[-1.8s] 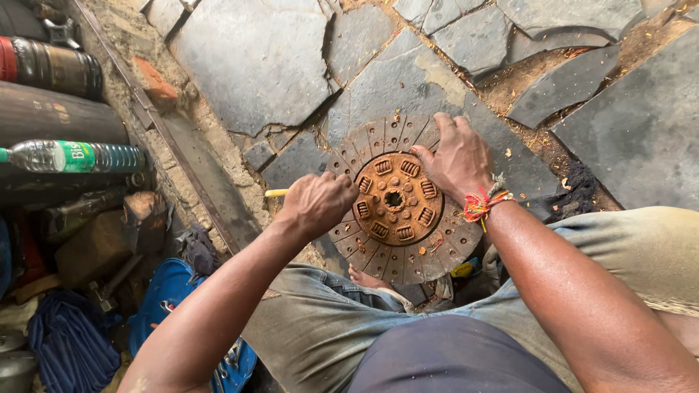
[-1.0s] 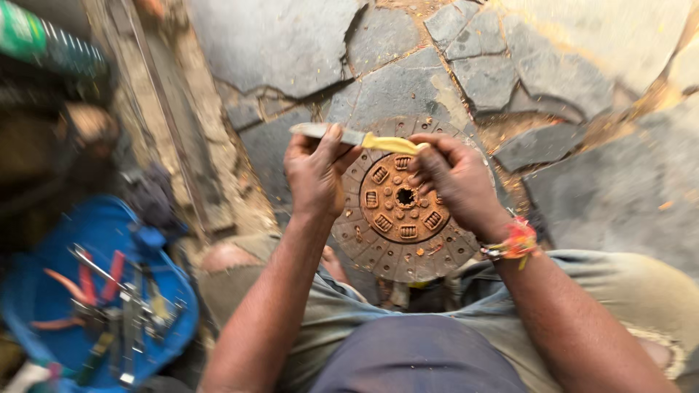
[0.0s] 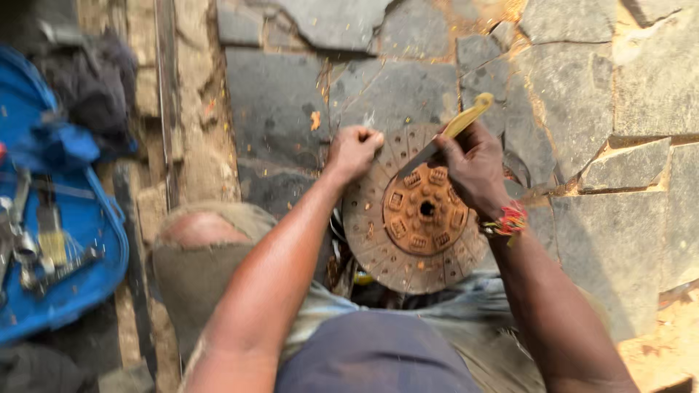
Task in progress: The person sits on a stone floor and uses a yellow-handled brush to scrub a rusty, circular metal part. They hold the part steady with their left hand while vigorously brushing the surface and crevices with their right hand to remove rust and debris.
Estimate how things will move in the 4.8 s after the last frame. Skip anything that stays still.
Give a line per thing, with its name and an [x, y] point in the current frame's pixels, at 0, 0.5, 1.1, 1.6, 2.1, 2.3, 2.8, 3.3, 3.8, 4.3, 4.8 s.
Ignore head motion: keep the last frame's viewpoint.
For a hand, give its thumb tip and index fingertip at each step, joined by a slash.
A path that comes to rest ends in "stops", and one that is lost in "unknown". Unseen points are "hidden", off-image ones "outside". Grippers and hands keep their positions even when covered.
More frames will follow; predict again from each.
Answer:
yellow-handled knife: [446, 136] [458, 124] [414, 98] [391, 111] [408, 80] [420, 69] [426, 75] [437, 81] [438, 94] [415, 102] [451, 145]
rusty clutch disc: [426, 207] [433, 203] [435, 200] [436, 200] [438, 199] [438, 198] [442, 201] [441, 200] [440, 207] stops
left hand: [383, 138]/[380, 140] [385, 137]/[384, 139] [387, 135]/[387, 138] [389, 135]/[392, 138] [390, 140]/[391, 142] [391, 140]/[392, 144] [394, 154]/[392, 155] [393, 148]/[391, 153] [392, 146]/[393, 147] [390, 143]/[390, 142] [386, 141]/[387, 141]
right hand: [440, 140]/[441, 135] [455, 125]/[454, 120] [409, 93]/[402, 97] [375, 108]/[383, 130] [388, 116]/[399, 114] [419, 71]/[418, 103] [424, 77]/[421, 111] [432, 90]/[429, 120] [430, 92]/[432, 118] [407, 110]/[403, 136] [432, 149]/[430, 153]

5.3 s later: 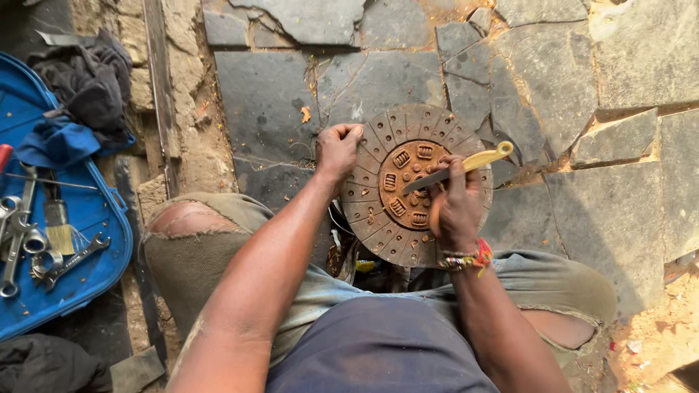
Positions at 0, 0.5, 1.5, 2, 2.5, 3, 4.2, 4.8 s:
yellow-handled knife: [459, 167] [459, 189] [450, 177] [425, 148] [392, 167] [394, 162] [437, 160] [500, 204]
right hand: [458, 162]/[455, 159] [441, 183]/[439, 182] [420, 181]/[419, 176] [405, 168]/[402, 164] [392, 189]/[381, 186] [392, 186]/[381, 180] [426, 187]/[411, 182] [466, 198]/[464, 193]

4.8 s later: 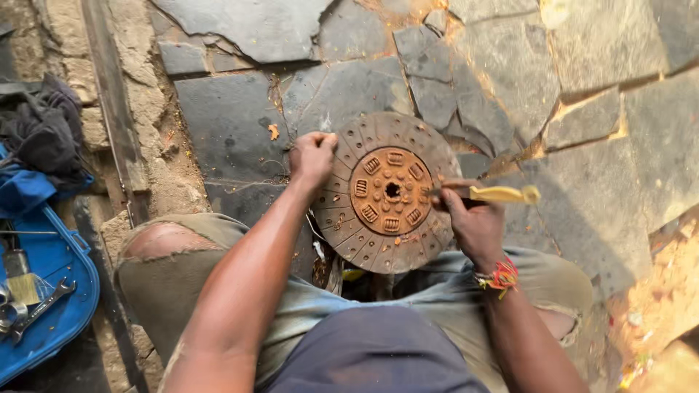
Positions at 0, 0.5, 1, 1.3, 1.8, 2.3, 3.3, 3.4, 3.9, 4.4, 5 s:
yellow-handled knife: [478, 193] [455, 203] [444, 216] [448, 213] [392, 268] [457, 210] [427, 205] [434, 201] [443, 187] [346, 184] [371, 212]
rusty clutch disc: [392, 191] [392, 181] [389, 183] [387, 186] [386, 193] [389, 186] [374, 179] [374, 177] [398, 180] stops
left hand: [335, 133]/[332, 136] [327, 141]/[324, 150] [324, 139]/[322, 147] [322, 139]/[319, 148] [327, 133]/[323, 142] [325, 137]/[322, 144] [309, 129]/[309, 136] [308, 129]/[307, 136] [382, 161]/[379, 127] [369, 181]/[362, 173] [380, 208]/[392, 196]
right hand: [446, 191]/[443, 186] [435, 194]/[434, 190] [430, 200]/[428, 190] [424, 201]/[421, 189] [397, 234]/[389, 223] [433, 201]/[431, 193] [411, 194]/[404, 184] [424, 190]/[420, 181] [433, 174]/[432, 162] [407, 154]/[433, 149] [401, 157]/[420, 157]

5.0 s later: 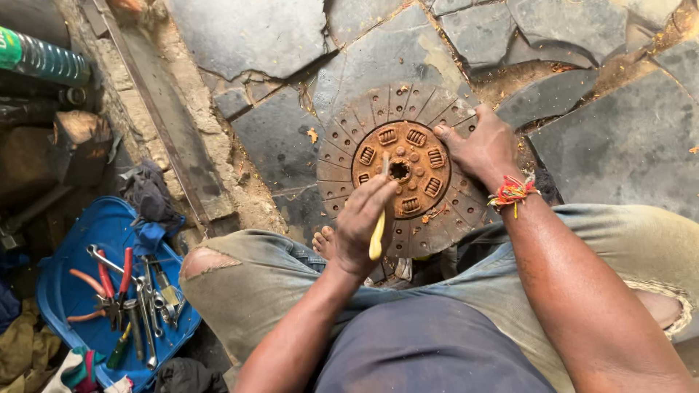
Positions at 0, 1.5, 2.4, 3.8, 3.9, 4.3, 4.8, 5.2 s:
yellow-handled knife: [380, 213] [363, 196] [376, 198] [340, 195] [362, 195] [383, 234] [369, 209] [387, 238]
rusty clutch disc: [400, 170] [397, 179] [395, 181] [401, 187] [401, 174] [403, 182] [399, 169] [401, 170]
left hand: [395, 205]/[399, 191] [355, 204]/[360, 179] [373, 206]/[381, 191] [340, 211]/[348, 194] [355, 222]/[368, 203] [376, 235]/[388, 218] [367, 218]/[373, 207] [370, 226]/[376, 206]
right hand: [439, 134]/[473, 121] [431, 139]/[468, 126] [430, 141]/[464, 127] [435, 141]/[473, 119] [437, 139]/[474, 118] [438, 135]/[479, 114] [445, 136]/[486, 121] [451, 133]/[491, 124]

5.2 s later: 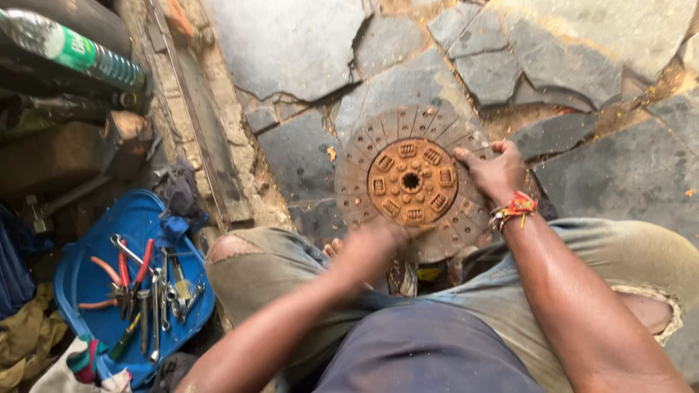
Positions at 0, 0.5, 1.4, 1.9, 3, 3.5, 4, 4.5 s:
yellow-handled knife: [395, 237] [378, 175] [427, 154] [409, 161] [413, 152] [404, 201] [430, 148] [417, 166]
rusty clutch disc: [411, 181] [417, 174] [431, 163] [435, 163] [440, 158] [445, 171] stops
left hand: [381, 224]/[387, 208] [376, 160]/[375, 157] [375, 151]/[354, 152] [375, 149]/[365, 152] [382, 147]/[371, 148] [382, 144]/[373, 144] [384, 151]/[372, 153] [384, 150]/[372, 150]
right hand: [459, 150]/[495, 146] [457, 150]/[472, 139] [437, 166]/[419, 144] [437, 185]/[401, 156] [422, 168]/[403, 137] [436, 205]/[389, 193] [455, 167]/[416, 139] [444, 187]/[406, 160]

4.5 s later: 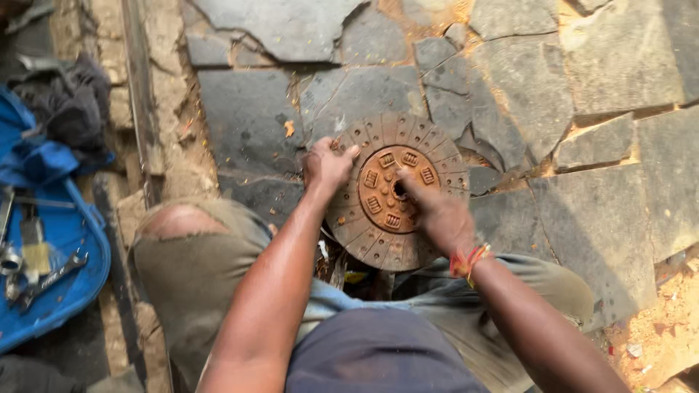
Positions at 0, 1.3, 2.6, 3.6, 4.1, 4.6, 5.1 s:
yellow-handled knife: [408, 182] [411, 174] [389, 196] [426, 220] [427, 236] [419, 233] [448, 228]
rusty clutch disc: [401, 189] [399, 176] [404, 187] [402, 183] [398, 181] [394, 179] [392, 174]
left hand: [358, 148]/[337, 142] [344, 170]/[319, 167] [346, 155]/[327, 148] [346, 147]/[328, 140] [339, 148]/[324, 142] [332, 146]/[324, 141] [336, 132]/[323, 128]
right hand: [427, 209]/[402, 174] [443, 189]/[405, 164] [410, 202]/[408, 198] [441, 234]/[417, 205] [442, 224]/[426, 190] [424, 244]/[408, 224] [448, 233]/[445, 229]

